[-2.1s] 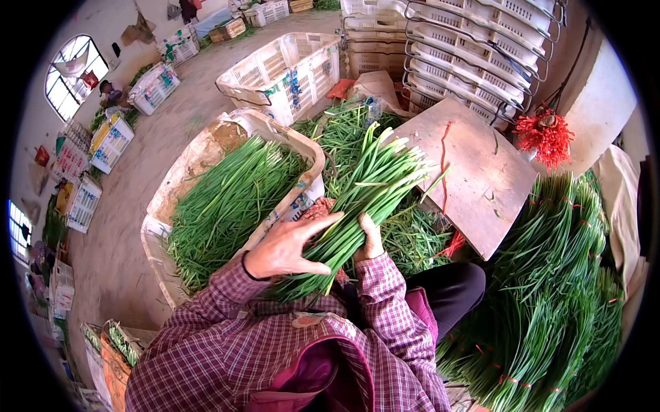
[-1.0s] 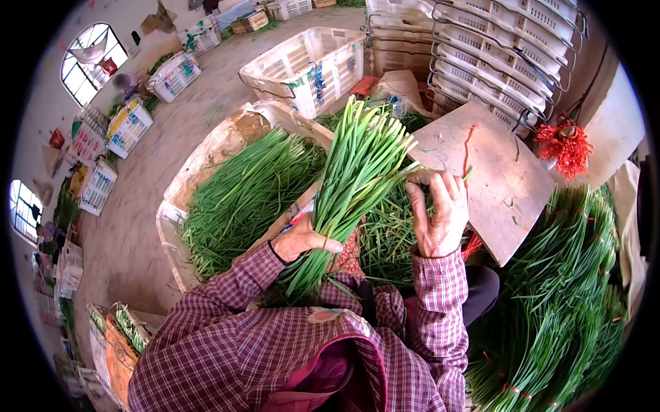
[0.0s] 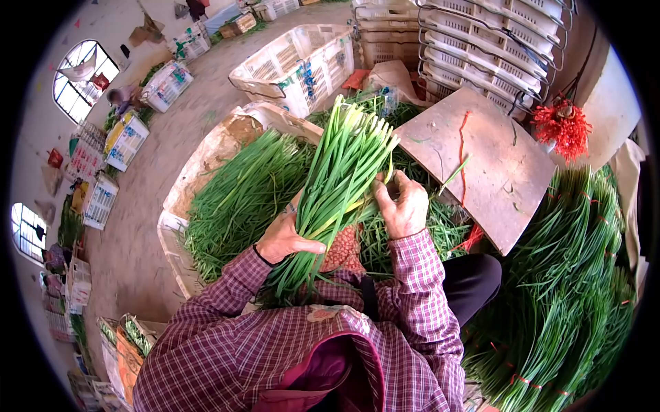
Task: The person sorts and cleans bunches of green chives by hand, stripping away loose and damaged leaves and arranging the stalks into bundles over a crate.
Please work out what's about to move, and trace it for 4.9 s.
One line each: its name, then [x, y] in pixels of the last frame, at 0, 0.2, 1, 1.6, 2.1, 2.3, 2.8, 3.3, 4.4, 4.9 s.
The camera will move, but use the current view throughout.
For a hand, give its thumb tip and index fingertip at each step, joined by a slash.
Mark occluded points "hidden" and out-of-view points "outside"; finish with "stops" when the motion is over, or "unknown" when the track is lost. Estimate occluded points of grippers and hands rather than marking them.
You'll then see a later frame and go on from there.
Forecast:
bunch of green chives: [330, 194] [327, 195] [314, 203] [315, 203] [312, 198] [306, 199] [315, 207] [315, 209] [311, 211] [310, 217]
left hand: [322, 250]/[330, 212] [319, 249]/[322, 204] [298, 246]/[306, 218] [301, 249]/[307, 219] [301, 245]/[309, 220] [298, 243]/[303, 222] [301, 252]/[310, 228] [299, 257]/[308, 216] [291, 258]/[308, 226] [283, 267]/[291, 215]
right hand: [373, 185]/[384, 181] [360, 188]/[379, 178] [444, 182]/[432, 181] [371, 184]/[382, 176] [419, 209]/[412, 211] [502, 197]/[488, 198] [361, 194]/[383, 170] [371, 190]/[378, 171] [367, 200]/[365, 201] [439, 185]/[444, 190]

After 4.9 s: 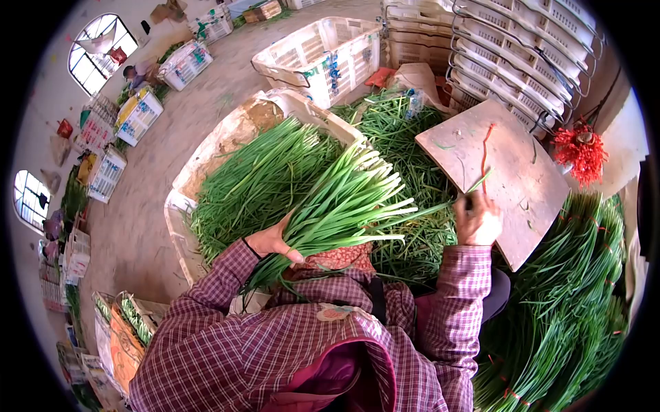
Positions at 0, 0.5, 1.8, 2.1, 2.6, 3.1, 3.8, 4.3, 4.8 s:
bunch of green chives: [332, 212] [339, 221] [341, 217] [341, 217] [342, 215] [334, 211] [339, 219] [346, 180] [363, 177]
left hand: [299, 261]/[311, 208] [308, 262]/[312, 205] [311, 256]/[319, 225] [314, 256]/[321, 225] [315, 256]/[322, 225] [306, 255]/[312, 229] [312, 256]/[318, 221] [333, 229]/[339, 207] [355, 229]/[361, 191]
right hand: [464, 195]/[468, 200] [391, 191]/[404, 186] [425, 197]/[428, 200] [377, 202]/[395, 206] [389, 204]/[400, 188] [488, 201]/[494, 198] [426, 194]/[430, 194] [389, 220]/[407, 197] [401, 194]/[410, 177]

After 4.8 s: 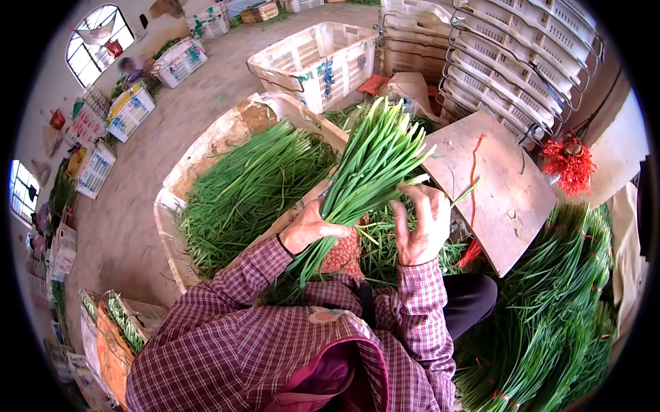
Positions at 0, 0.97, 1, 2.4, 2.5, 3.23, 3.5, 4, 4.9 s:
bunch of green chives: [359, 183] [355, 205] [354, 204] [453, 217] [451, 218] [436, 223] [440, 225] [458, 233] [450, 231]
left hand: [349, 234]/[355, 197] [334, 253]/[344, 206] [333, 252]/[342, 202] [365, 213]/[362, 182] [366, 195]/[358, 158] [406, 230]/[419, 208] [409, 220]/[411, 222] [364, 222]/[375, 216] [398, 220]/[395, 215]
right hand: [396, 201]/[405, 185] [502, 161]/[498, 159] [508, 164]/[504, 162] [467, 230]/[440, 217] [463, 235]/[433, 219] [455, 242]/[418, 229] [461, 247]/[416, 233] [474, 252]/[444, 235] [473, 253]/[435, 239]

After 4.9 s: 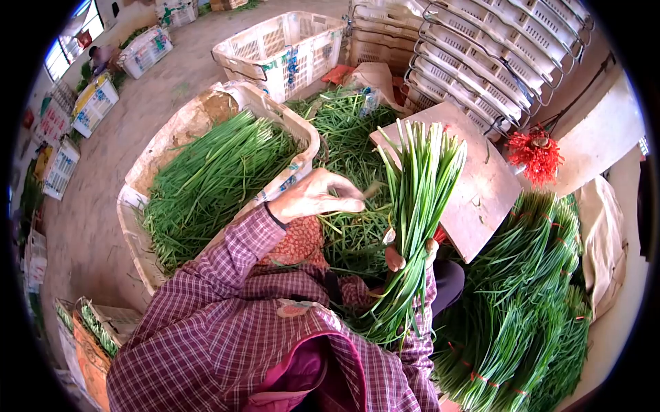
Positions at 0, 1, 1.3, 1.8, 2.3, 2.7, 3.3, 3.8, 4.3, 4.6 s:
bunch of green chives: [415, 219] [415, 219] [402, 221] [346, 223] [357, 238] [375, 242] [376, 246] [288, 171] [338, 205] [340, 218]
left hand: [362, 209]/[358, 203] [338, 227]/[341, 223] [343, 187]/[351, 170] [317, 175]/[344, 160] [342, 184]/[363, 167] [375, 192]/[382, 167] [374, 181]/[375, 171] [267, 94]/[287, 84] [332, 143]/[353, 136] [331, 146]/[353, 140]
right hand: [439, 240]/[400, 228] [435, 242]/[398, 221] [401, 237]/[379, 221] [328, 268]/[377, 220] [402, 211]/[409, 185] [399, 163]/[384, 149] [410, 170]/[407, 163] [538, 175]/[542, 167] [355, 116]/[364, 100] [333, 123]/[345, 94]

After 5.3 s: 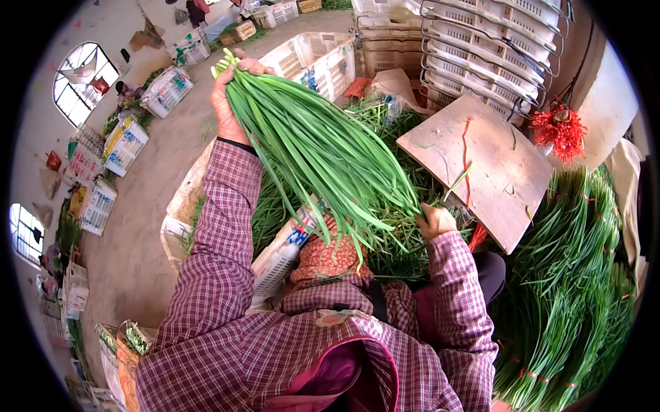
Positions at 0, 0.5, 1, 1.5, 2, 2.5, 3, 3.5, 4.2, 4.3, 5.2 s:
bunch of green chives: [315, 144] [309, 145] [316, 156] [325, 161] [325, 159] [333, 166] [332, 171] [322, 186] [306, 187] [308, 187] [313, 188]
left hand: [230, 70]/[240, 53] [221, 74]/[229, 60] [221, 88]/[226, 72] [221, 99]/[225, 76] [225, 102]/[230, 79] [236, 110]/[237, 89] [235, 117]/[239, 94] [249, 136]/[254, 114] [219, 145]/[221, 124] [221, 146]/[223, 124] [236, 146]/[240, 125]
right hand: [416, 217]/[419, 209] [414, 185]/[409, 179] [362, 235]/[361, 211] [395, 196]/[395, 180] [373, 196]/[373, 179] [375, 208]/[370, 197] [366, 211]/[369, 199] [389, 208]/[388, 196] [406, 220]/[406, 206] [381, 222]/[377, 208] [374, 218]/[376, 206]

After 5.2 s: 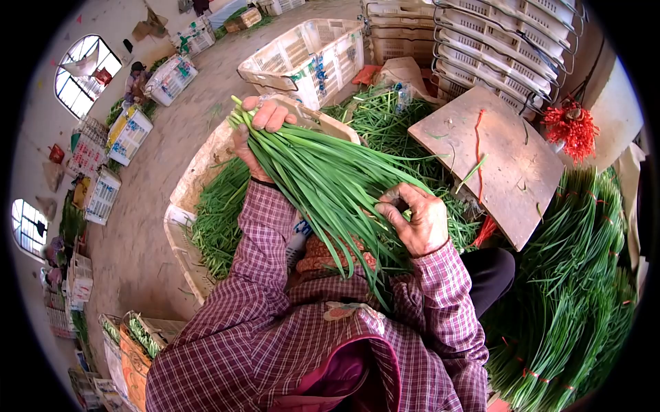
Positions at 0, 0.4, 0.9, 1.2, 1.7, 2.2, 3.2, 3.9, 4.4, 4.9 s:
bunch of green chives: [325, 177] [326, 166] [339, 173] [349, 178] [331, 176] [342, 185] [361, 179] [360, 182] [322, 163] [327, 169]
left hand: [242, 132]/[246, 109] [288, 118]/[288, 95] [339, 125]/[337, 97] [365, 139]/[363, 113] [326, 135]/[329, 110] [296, 123]/[295, 100] [372, 143]/[375, 118] [326, 112]/[331, 85] [219, 103]/[219, 87] [226, 100]/[227, 83]
right hand: [388, 210]/[390, 198] [425, 209]/[430, 202] [481, 220]/[486, 215] [503, 225]/[507, 221] [568, 216]/[569, 215] [424, 220]/[424, 215] [445, 195]/[451, 189] [477, 217]/[482, 216] [455, 256]/[454, 241] [410, 215]/[402, 206]

